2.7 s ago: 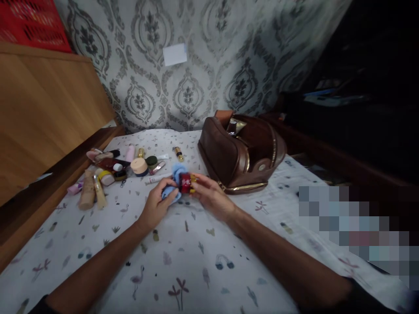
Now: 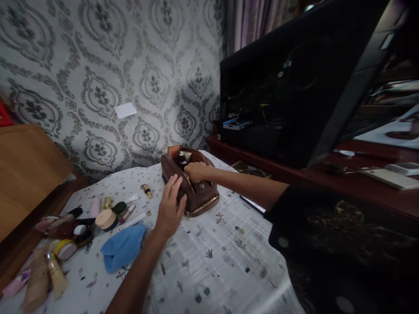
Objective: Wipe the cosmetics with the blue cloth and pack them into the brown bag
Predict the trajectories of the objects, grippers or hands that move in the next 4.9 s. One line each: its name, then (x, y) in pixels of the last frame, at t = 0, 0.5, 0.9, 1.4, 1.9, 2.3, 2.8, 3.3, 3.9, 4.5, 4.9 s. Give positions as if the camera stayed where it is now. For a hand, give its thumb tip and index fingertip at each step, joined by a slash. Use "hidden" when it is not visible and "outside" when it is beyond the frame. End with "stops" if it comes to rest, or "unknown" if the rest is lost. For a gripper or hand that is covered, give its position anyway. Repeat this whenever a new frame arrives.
blue cloth: (122, 247) (122, 247) (122, 247) (122, 247) (122, 247) (122, 247) (122, 247) (101, 254) (63, 244) (71, 255) (128, 240)
left hand: (183, 195)/(183, 177) (183, 195)/(183, 177) (185, 196)/(186, 178) (184, 196)/(185, 178) (185, 197)/(184, 179) (187, 200)/(187, 181) (170, 212)/(171, 190) (137, 247)/(138, 230) (67, 239)/(66, 236) (78, 245)/(71, 253) (129, 233)/(127, 232)

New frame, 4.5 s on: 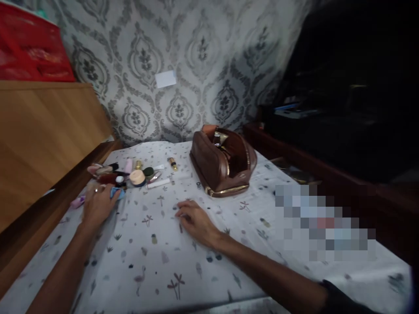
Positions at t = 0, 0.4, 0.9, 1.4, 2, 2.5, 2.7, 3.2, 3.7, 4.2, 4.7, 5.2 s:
blue cloth: (117, 194) (160, 197) (170, 198) (170, 200) (182, 195) (180, 195) (181, 196) (177, 193) (172, 194) (174, 196) (168, 192) (158, 190)
small jar with yellow lid: hidden hidden (166, 202) (167, 205) (173, 201) (175, 200) (176, 200) (181, 189) (179, 190) (180, 195) (179, 190) (174, 189)
left hand: (119, 190)/(114, 194) (158, 193)/(156, 191) (170, 187)/(167, 192) (169, 189)/(168, 188) (179, 201)/(176, 193) (178, 201)/(177, 196) (178, 201)/(178, 194) (179, 196)/(174, 187) (179, 197)/(176, 190) (180, 199)/(180, 191) (176, 196)/(176, 184) (166, 189)/(169, 182)
right hand: (184, 218)/(176, 218) (167, 213)/(166, 202) (166, 215)/(171, 197) (166, 215)/(170, 198) (171, 209)/(175, 199) (172, 209)/(173, 195) (172, 209)/(173, 194) (179, 190)/(184, 187) (181, 185)/(182, 189) (176, 196)/(178, 193) (177, 195)/(177, 184) (177, 196)/(178, 185)

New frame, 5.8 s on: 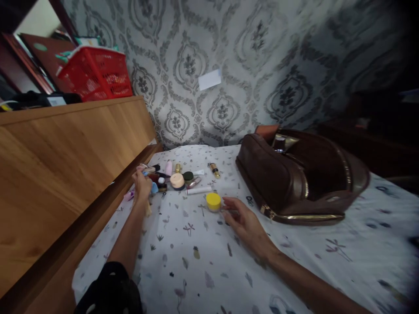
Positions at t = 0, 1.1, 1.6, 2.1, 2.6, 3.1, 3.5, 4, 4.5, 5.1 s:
blue cloth: (152, 186) (131, 187) hidden hidden (139, 183) (158, 194) (167, 204) (181, 220) (203, 227) (200, 220)
round clear and pink powder compact: (141, 168) (140, 170) hidden hidden (145, 184) (162, 198) (175, 209) (196, 227) (203, 232) (212, 230)
left hand: (145, 176)/(144, 169) (143, 167)/(139, 170) unknown
right hand: (224, 211)/(221, 199) (226, 215)/(220, 203) (227, 216)/(221, 204) (226, 215)/(220, 203) (223, 212)/(220, 203) (226, 215)/(220, 204) (225, 214)/(220, 204) (226, 213)/(220, 205) (224, 216)/(218, 207) (213, 247)/(206, 204)

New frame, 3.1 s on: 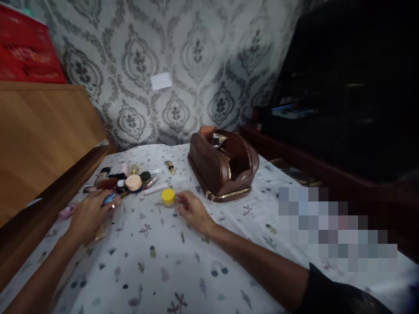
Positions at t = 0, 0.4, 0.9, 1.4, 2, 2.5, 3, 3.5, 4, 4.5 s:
blue cloth: (109, 200) (120, 209) (136, 222) (159, 222) (155, 217) (167, 218) (150, 216) (144, 219) (144, 226) (145, 221)
round clear and pink powder compact: (114, 203) (129, 212) (152, 225) (159, 227) (167, 223) (170, 223) (165, 222) (164, 222) (166, 224) (170, 213)
right hand: (179, 206)/(174, 197) (178, 205)/(174, 197) (179, 204)/(174, 198) (177, 207)/(172, 200) (167, 238)/(161, 200) (166, 238)/(161, 197) (167, 239)/(159, 202) (167, 239)/(158, 202) (164, 244)/(160, 208) (163, 227)/(165, 205)

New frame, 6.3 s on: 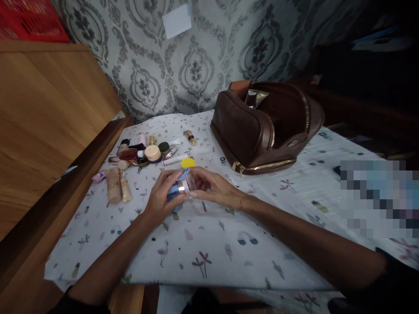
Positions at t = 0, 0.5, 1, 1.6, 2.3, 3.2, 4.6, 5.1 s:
blue cloth: (175, 188) (174, 188) (181, 182) (178, 188) (175, 196) (170, 204) (172, 198) (168, 210)
round clear and pink powder compact: (185, 183) (187, 184) (189, 171) (196, 173) (190, 188) (185, 183) (185, 185) (183, 188)
left hand: (187, 194)/(185, 172) (179, 186)/(185, 174) (178, 192)/(193, 183) (176, 194)/(187, 196) (191, 203)/(184, 171) (183, 188)/(181, 180) (188, 202)/(182, 172) (172, 186)/(181, 180)
right hand: (188, 195)/(184, 175) (187, 199)/(185, 172) (194, 179)/(191, 173) (208, 162)/(197, 179) (197, 181)/(186, 184) (190, 200)/(186, 171) (188, 191)/(183, 174) (189, 200)/(183, 180)

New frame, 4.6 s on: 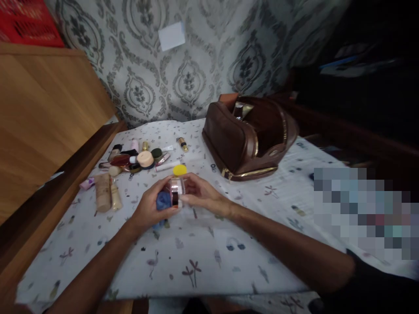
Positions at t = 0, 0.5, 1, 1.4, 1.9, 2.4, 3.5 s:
blue cloth: (163, 204) (159, 217) (166, 202) (164, 205) (168, 207) hidden (170, 197)
round clear and pink powder compact: (176, 191) (174, 195) (182, 194) (181, 199) (184, 198) (184, 201) (199, 175)
left hand: (179, 208)/(173, 178) (163, 192)/(173, 186) (171, 187)/(170, 178) (172, 178)/(173, 179) (174, 183)/(177, 182) (174, 189)/(178, 185) (181, 161)/(186, 159)
right hand: (179, 197)/(175, 180) (179, 206)/(174, 186) (181, 202)/(189, 197) (180, 201)/(189, 198) (186, 197)/(195, 194) (190, 195)/(197, 193) (202, 170)/(208, 175)

